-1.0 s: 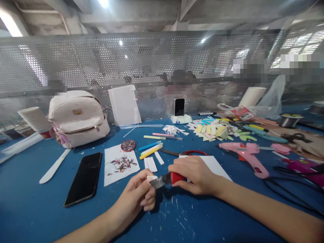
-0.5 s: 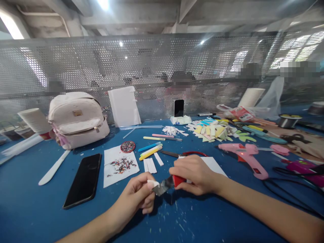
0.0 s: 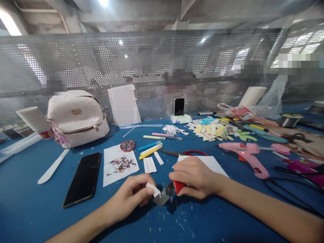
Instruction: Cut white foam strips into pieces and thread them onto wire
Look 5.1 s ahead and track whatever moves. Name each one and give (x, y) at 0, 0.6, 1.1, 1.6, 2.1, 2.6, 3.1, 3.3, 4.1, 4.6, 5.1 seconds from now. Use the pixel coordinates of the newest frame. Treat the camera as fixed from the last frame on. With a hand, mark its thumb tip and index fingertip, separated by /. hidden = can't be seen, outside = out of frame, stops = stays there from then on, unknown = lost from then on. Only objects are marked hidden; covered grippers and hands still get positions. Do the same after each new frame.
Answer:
red utility knife: (174, 188) (174, 192) (175, 190) (175, 190) (172, 184) (171, 183) (170, 184) (172, 181) (173, 181) (171, 173) (168, 174)
small white foam strip: (153, 190) (156, 194) (155, 194) (155, 193) (151, 180) (151, 181) (152, 183) (151, 183) (151, 184) (160, 189) (162, 192)
left hand: (157, 186)/(152, 197) (158, 191)/(154, 202) (159, 193)/(154, 204) (160, 194)/(157, 202) (157, 180)/(155, 189) (157, 181)/(155, 191) (158, 183)/(158, 194) (158, 185)/(158, 195) (164, 193)/(155, 194) (170, 195)/(162, 196) (170, 201)/(162, 188)
right hand: (179, 195)/(172, 181) (180, 200)/(172, 185) (181, 198)/(173, 184) (181, 197)/(173, 184) (177, 191)/(171, 178) (177, 189)/(169, 176) (176, 190)/(169, 177) (177, 188)/(169, 174) (176, 187)/(170, 176) (162, 184)/(167, 176) (163, 184)/(167, 178)

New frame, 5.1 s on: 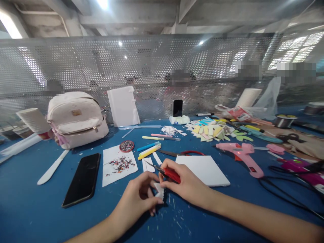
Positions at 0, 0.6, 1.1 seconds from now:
red utility knife: (166, 173) (169, 177) (168, 189)
small white foam strip: (159, 190) (156, 187) (154, 184)
left hand: (168, 199)/(160, 187) (165, 194)/(152, 183) (166, 195)/(151, 185)
right hand: (161, 183)/(164, 177) (159, 190)/(166, 180) (159, 194)/(166, 192)

